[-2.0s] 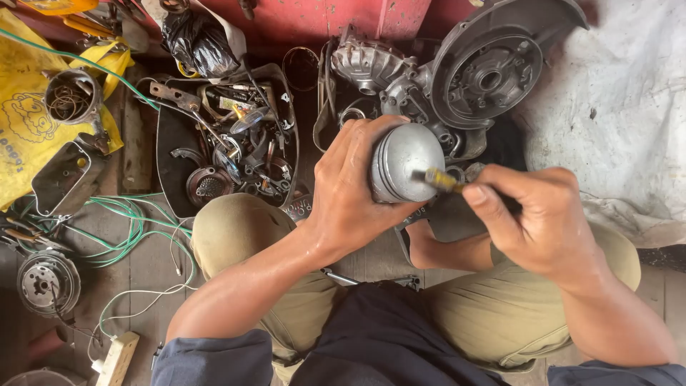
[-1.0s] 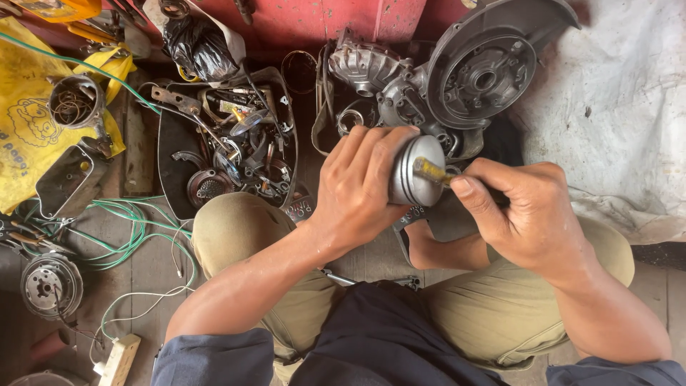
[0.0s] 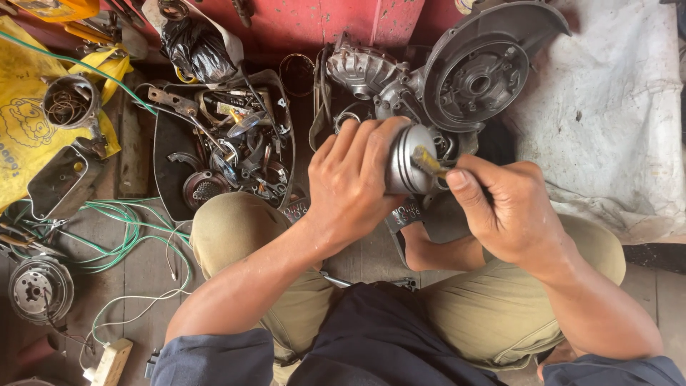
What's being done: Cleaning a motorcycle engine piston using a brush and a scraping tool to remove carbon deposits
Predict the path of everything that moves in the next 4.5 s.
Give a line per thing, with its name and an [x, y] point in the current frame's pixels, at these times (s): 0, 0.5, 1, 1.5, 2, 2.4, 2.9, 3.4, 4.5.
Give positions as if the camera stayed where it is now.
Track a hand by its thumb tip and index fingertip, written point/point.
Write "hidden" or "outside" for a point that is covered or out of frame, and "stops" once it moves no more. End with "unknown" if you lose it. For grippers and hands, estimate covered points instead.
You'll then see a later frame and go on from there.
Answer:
silver engine piston: [407, 161] [394, 151] [393, 155] [384, 150] [410, 175] [382, 144] [398, 162] [411, 173] [403, 163]
small yellow-handled brush: [438, 170] [431, 178] [445, 142] [435, 163] [442, 156] [434, 164] [446, 143] [439, 142] [436, 146]
left hand: [414, 163]/[401, 123] [418, 176]/[387, 114] [415, 180]/[396, 123] [410, 177]/[389, 118] [418, 192]/[409, 140] [403, 164]/[374, 109] [411, 180]/[396, 122] [420, 191]/[408, 140] [410, 186]/[405, 127]
right hand: [453, 174]/[477, 203] [444, 188]/[456, 208] [458, 148]/[482, 181] [448, 170]/[468, 196] [460, 150]/[469, 194] [451, 160]/[467, 203] [464, 140]/[476, 186] [458, 140]/[469, 183] [455, 140]/[471, 188]

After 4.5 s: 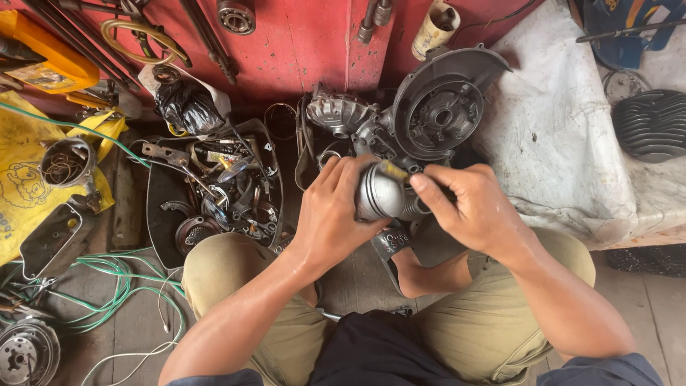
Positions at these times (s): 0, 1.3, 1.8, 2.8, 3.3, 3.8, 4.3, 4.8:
silver engine piston: [378, 193] [361, 172] [361, 173] [372, 179] [372, 176] [372, 194] [368, 203] [373, 205]
small yellow-handled brush: [403, 176] [400, 188] [399, 193] [399, 186] [412, 174] [407, 180] [401, 200] [395, 223]
left hand: [388, 213]/[375, 162] [376, 194]/[352, 143] [380, 196]/[354, 142] [383, 200]/[366, 149] [378, 187]/[365, 145] [366, 196]/[370, 159] [355, 204]/[363, 167] [353, 204]/[370, 172]
right hand: [418, 170]/[439, 209] [414, 184]/[434, 222] [411, 190]/[437, 224] [414, 182]/[437, 218] [423, 170]/[445, 208] [421, 176]/[446, 210] [407, 201]/[440, 225] [401, 217]/[436, 236]

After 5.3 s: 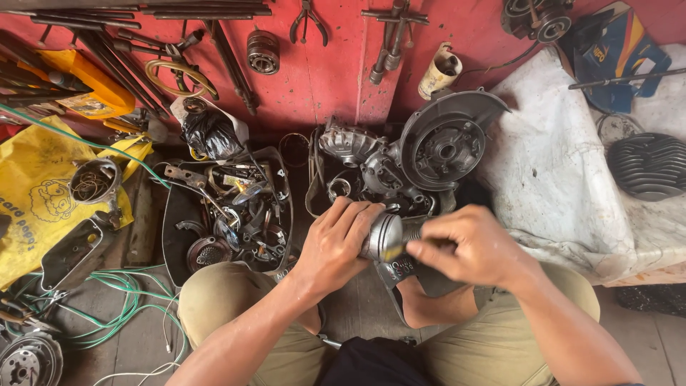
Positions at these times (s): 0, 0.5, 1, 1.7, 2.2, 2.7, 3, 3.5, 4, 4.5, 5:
small yellow-handled brush: [403, 249] [414, 227] [409, 248] [413, 244] [411, 249] [414, 240] [415, 236] [412, 255] [416, 259] [413, 237] [417, 223]
left hand: [363, 235]/[383, 205] [363, 237]/[385, 208] [368, 239]/[385, 209] [373, 242]/[388, 213] [385, 248]/[380, 209] [392, 251]/[374, 212] [395, 256]/[377, 213] [402, 261]/[383, 213] [407, 267]/[390, 217] [409, 266]/[407, 226] [411, 273]/[408, 228]
right hand: [406, 244]/[439, 263] [418, 225]/[447, 250] [411, 241]/[443, 257] [416, 242]/[444, 252] [415, 246]/[447, 248] [417, 231]/[447, 249] [419, 227]/[450, 245] [411, 247]/[441, 261] [416, 251]/[445, 267] [419, 231]/[445, 252] [422, 216]/[445, 242]

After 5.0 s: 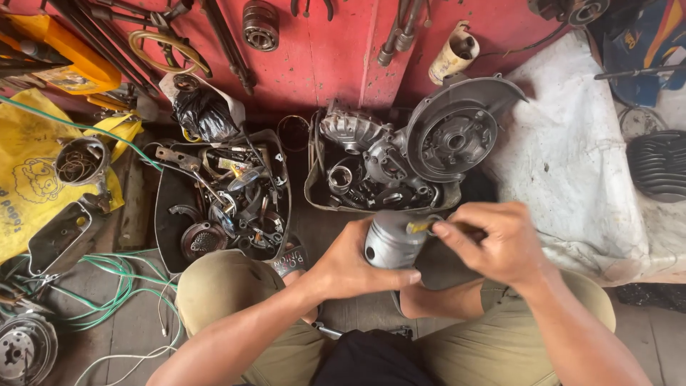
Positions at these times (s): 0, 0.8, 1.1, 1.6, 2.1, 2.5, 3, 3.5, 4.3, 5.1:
silver engine piston: [393, 240] [394, 249] [391, 244] [391, 240] [389, 238] [390, 245] [388, 239] [388, 241] [389, 258] [375, 243]
small yellow-handled brush: [429, 226] [426, 244] [429, 243] [425, 246] [427, 236] [423, 240] [426, 242] [421, 243] [448, 222] [399, 263]
left hand: [420, 281]/[417, 230] [419, 278]/[419, 245] [417, 274]/[417, 241] [415, 270]/[412, 237] [416, 270]/[411, 239] [417, 276]/[411, 243] [414, 273]/[410, 240] [414, 274]/[410, 241] [394, 244]/[409, 247] [351, 207]/[401, 236]
right hand: [434, 220]/[457, 248] [434, 241]/[451, 254] [438, 237]/[456, 252] [431, 237]/[456, 263] [436, 230]/[459, 256] [430, 235]/[455, 261] [434, 237]/[456, 264] [426, 241]/[453, 265] [451, 222]/[468, 255] [409, 259]/[436, 279]

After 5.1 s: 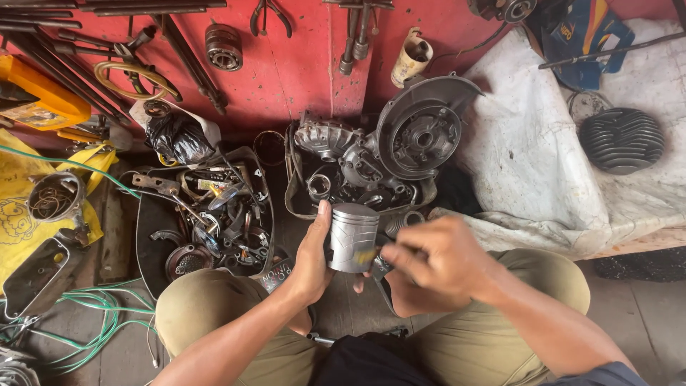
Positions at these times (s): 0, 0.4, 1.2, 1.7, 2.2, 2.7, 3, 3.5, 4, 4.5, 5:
silver engine piston: [352, 238] [353, 242] [359, 250] [352, 243] [353, 240] [354, 240] [354, 238] [351, 228] [346, 218] [353, 213] [347, 216]
small yellow-handled brush: [376, 254] [388, 232] [409, 220] [386, 237] [371, 262] [376, 255] [373, 258] [373, 227] [368, 202] [370, 212] [369, 240]
left hand: [325, 206]/[377, 229] [329, 208]/[381, 232] [334, 221]/[381, 241] [326, 210]/[380, 231] [329, 207]/[379, 230] [328, 208]/[377, 229] [330, 205]/[378, 226] [326, 196]/[372, 218] [324, 184]/[369, 211] [332, 179]/[375, 208] [331, 178]/[371, 223]
right hand: [384, 248]/[413, 266] [392, 232]/[420, 252] [418, 218]/[436, 248] [392, 239]/[422, 259] [380, 259]/[410, 277] [383, 251]/[413, 269] [381, 251]/[415, 267] [378, 225]/[411, 241] [377, 194]/[405, 221] [375, 207]/[409, 227] [377, 237]/[403, 246]

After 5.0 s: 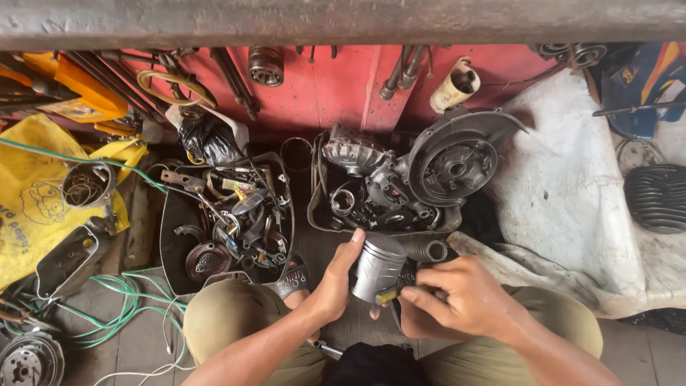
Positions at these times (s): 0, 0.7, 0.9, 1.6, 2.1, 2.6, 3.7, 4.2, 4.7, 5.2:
silver engine piston: [377, 268] [372, 294] [369, 295] [368, 294] [372, 298] [374, 302] stops
small yellow-handled brush: [397, 292] [399, 306] [408, 284] [388, 314] [385, 323] [403, 303] [417, 294] [413, 303] [398, 322] [407, 310]
left hand: [366, 228]/[401, 277] [358, 256]/[393, 296] [354, 253]/[391, 293] [352, 263]/[395, 283] [353, 266]/[399, 288] [356, 267]/[402, 290] [358, 269]/[402, 300] [361, 262]/[403, 294] [363, 261]/[405, 291] [366, 261]/[404, 299]
right hand: [405, 291]/[430, 301] [406, 306]/[431, 319] [417, 279]/[441, 302] [395, 315]/[427, 326] [393, 321]/[427, 334] [410, 308]/[440, 323] [426, 290]/[449, 315] [420, 308]/[438, 315] [406, 325]/[426, 332] [412, 313]/[442, 328]

